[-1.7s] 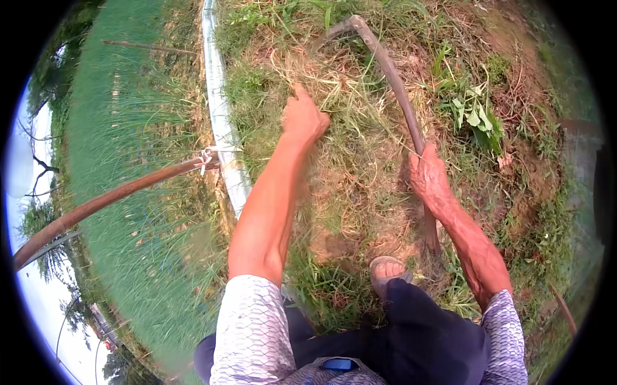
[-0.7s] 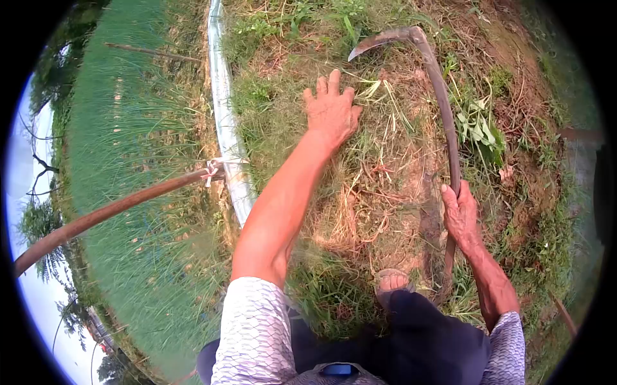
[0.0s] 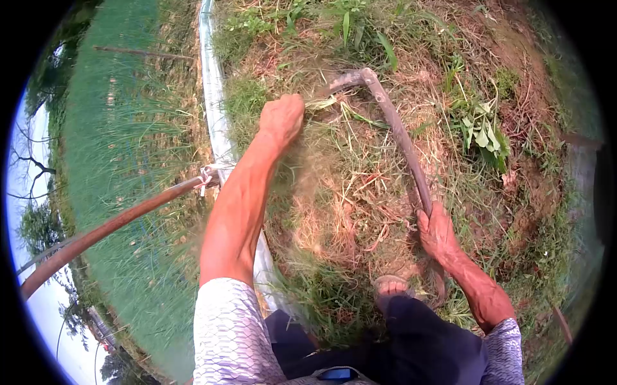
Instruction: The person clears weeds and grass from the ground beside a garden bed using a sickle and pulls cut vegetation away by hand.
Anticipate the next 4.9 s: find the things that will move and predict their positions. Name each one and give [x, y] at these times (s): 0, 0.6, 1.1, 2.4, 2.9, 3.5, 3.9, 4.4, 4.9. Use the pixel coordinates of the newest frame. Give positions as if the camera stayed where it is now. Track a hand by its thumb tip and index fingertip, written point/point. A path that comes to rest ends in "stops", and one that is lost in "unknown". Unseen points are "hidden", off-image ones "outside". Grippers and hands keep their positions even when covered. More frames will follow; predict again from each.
wooden-handled sickle: [405, 144] [432, 198] [404, 173] [397, 195] [396, 235] [358, 176] [377, 213] [365, 207] [413, 217]
pale green grass tuft with roots: [335, 105] [352, 181] [324, 140] [306, 171] [323, 231] [288, 173] [328, 244] [287, 189] [281, 190]
left hand: [294, 107]/[291, 107] [319, 187]/[314, 182] [289, 151]/[286, 151] [278, 195]/[275, 195] [298, 243]/[297, 235] [257, 188]/[253, 182] [300, 255]/[297, 251] [265, 212]/[261, 212] [276, 217]/[274, 216]
right hand: [422, 210]/[430, 208] [448, 266]/[454, 262] [425, 236]/[432, 234] [428, 260]/[434, 254] [440, 278]/[444, 271] [386, 225]/[394, 222] [416, 264]/[422, 259] [399, 256]/[406, 250] [435, 288]/[440, 283]

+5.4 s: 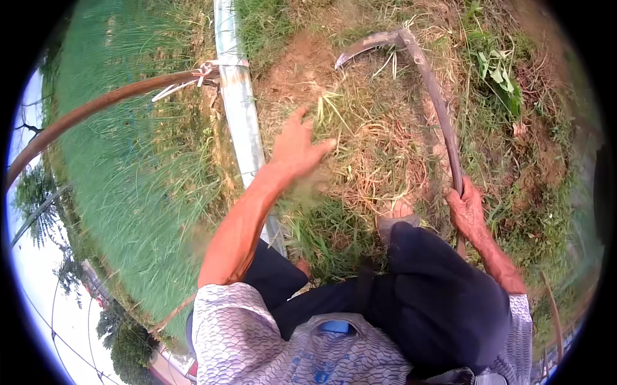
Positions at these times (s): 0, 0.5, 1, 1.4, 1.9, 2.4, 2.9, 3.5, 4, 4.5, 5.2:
wooden-handled sickle: [442, 110] [463, 108] [478, 87] [481, 97] [484, 91] [496, 94] [482, 94] outside [409, 28] [344, 38] [443, 86]
pale green grass tuft with roots: [327, 102] [252, 45] hidden hidden hidden hidden hidden hidden hidden hidden hidden
bunch of thin green grass: [333, 236] [333, 236] [333, 236] [333, 236] [333, 236] [333, 236] [379, 136] [369, 146] stops
left hand: [330, 140]/[310, 123] [292, 78]/[276, 76] [274, 197]/[266, 171] [313, 249]/[310, 223] [347, 263]/[354, 232] [388, 80]/[391, 44] [372, 102]/[356, 111] [263, 10]/[259, 13] [319, 71]/[322, 63] [251, 41]/[246, 40] outside
right hand: [449, 191]/[452, 185] [460, 197]/[464, 192] [469, 149]/[469, 149] [459, 161]/[462, 162] [463, 153]/[463, 154] [469, 152]/[472, 156] [467, 168]/[469, 168] [386, 44]/[397, 44] [440, 98]/[447, 97] [380, 93]/[390, 89] [438, 163]/[442, 161]

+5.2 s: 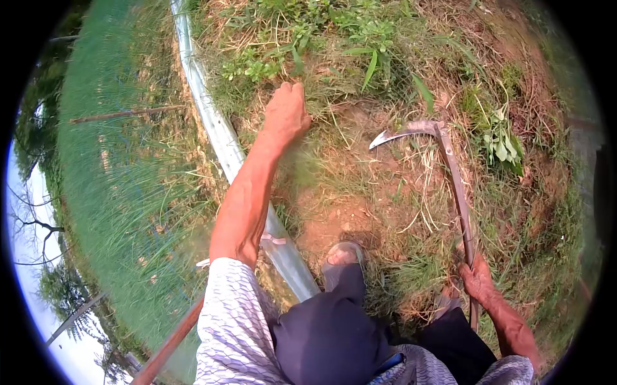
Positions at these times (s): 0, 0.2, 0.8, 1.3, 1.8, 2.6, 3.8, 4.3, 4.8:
wooden-handled sickle: [458, 188] [459, 191] [494, 160] [463, 213] [466, 124] [439, 111] [400, 126] [399, 107] [311, 80]
bundle of cut grass and weeds: [323, 91] [323, 91] [402, 80] [441, 204] [402, 46] [387, 18] [326, 143] [322, 138] [260, 96]
left hand: [303, 111]/[297, 91] [307, 128]/[306, 116] [379, 94]/[393, 78] [400, 185]/[397, 184] [377, 59]/[380, 50] [350, 46]/[360, 37] [286, 149]/[278, 138] [296, 144]/[293, 136] [225, 101]/[223, 73]
right hand: [464, 266]/[467, 259] [467, 263]/[470, 252] [476, 233]/[482, 230] [468, 281]/[471, 275] [466, 187]/[467, 184] [451, 169]/[452, 164] [433, 191]/[438, 183] [444, 193]/[449, 181] [333, 126]/[347, 126]

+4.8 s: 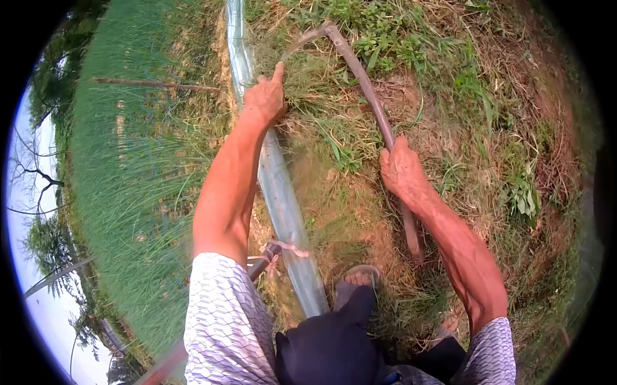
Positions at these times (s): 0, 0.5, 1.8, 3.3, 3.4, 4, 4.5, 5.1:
wooden-handled sickle: [373, 99] [394, 117] [434, 154] [457, 156] [444, 163] [409, 174] [406, 154] [430, 229]
bundle of cut grass and weeds: [313, 101] [310, 97] [361, 125] [385, 159] [379, 153] [362, 163] [346, 160] [383, 229]
left hand: [273, 96]/[277, 66] [278, 101]/[277, 100] [335, 129]/[330, 130] [359, 149]/[365, 140] [351, 151]/[355, 142] [330, 167]/[329, 148] [318, 168]/[309, 156] [349, 240]/[346, 233]
right hand: [386, 152]/[397, 154] [408, 191]/[416, 193] [453, 224]/[459, 223] [456, 233]/[461, 232] [452, 237]/[458, 236] [432, 242]/[440, 239] [425, 227]/[433, 224] [456, 287]/[461, 279]

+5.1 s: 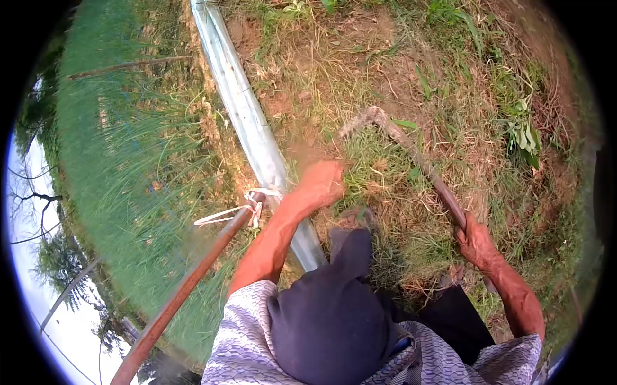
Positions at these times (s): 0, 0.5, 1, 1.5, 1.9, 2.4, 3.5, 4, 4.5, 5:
wooden-handled sickle: [424, 166] [434, 160] [443, 120] [464, 154] [492, 174] [498, 52] [307, 111] [300, 75] outside [265, 11]
bundle of cut grass and weeds: [371, 166] [355, 146] [350, 155] [390, 153] [389, 129] hidden hidden hidden hidden hidden
left hand: [335, 179]/[332, 173] [315, 141]/[313, 133] [291, 173]/[287, 163] [346, 165]/[349, 153] [347, 118]/[327, 68] [338, 133]/[334, 95] [203, 116]/[227, 110] [203, 84]/[239, 81] outside [221, 8]/[260, 20]
right hand: [459, 229]/[464, 220] [459, 233]/[464, 225] [456, 211]/[462, 199] [490, 230]/[495, 222] [493, 267]/[498, 265] [556, 220]/[565, 203] [445, 21]/[452, 27] outside outside outside

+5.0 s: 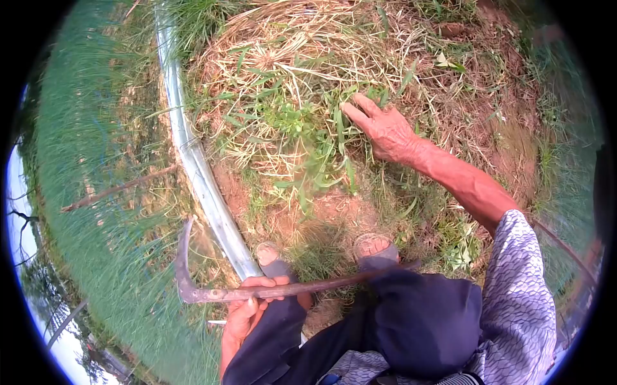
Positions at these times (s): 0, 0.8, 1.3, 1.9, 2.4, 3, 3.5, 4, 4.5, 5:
wooden-handled sickle: [275, 291] [259, 292] [265, 280] [264, 285] [259, 285] [261, 276] [264, 283] [264, 281] [271, 282] [269, 273]
bunch of leafy green weeds: [313, 125] [319, 107] [335, 169] [292, 137] [312, 121] [394, 254] [319, 142] [319, 98] [355, 223] [355, 223]
clump of dry straw: [270, 65] [270, 65] [270, 65] [270, 65] [279, 92] [354, 192] [268, 158] [254, 113] [278, 200] [278, 200]
left hand: [251, 302]/[269, 283] [252, 297]/[269, 276] [250, 285]/[266, 267] [245, 292]/[262, 276] [242, 290]/[262, 277] [252, 280]/[268, 264] [247, 290]/[264, 273] [247, 286]/[264, 271] [257, 288]/[271, 272] [259, 279]/[272, 265]
right hand: [373, 137]/[349, 105] [339, 83]/[351, 94] [406, 206]/[403, 198] [318, 145]/[300, 138] [329, 133]/[326, 105] [406, 256]/[403, 248] [327, 99]/[301, 88] [330, 93]/[335, 95] [344, 190]/[348, 176] [386, 133]/[382, 114]

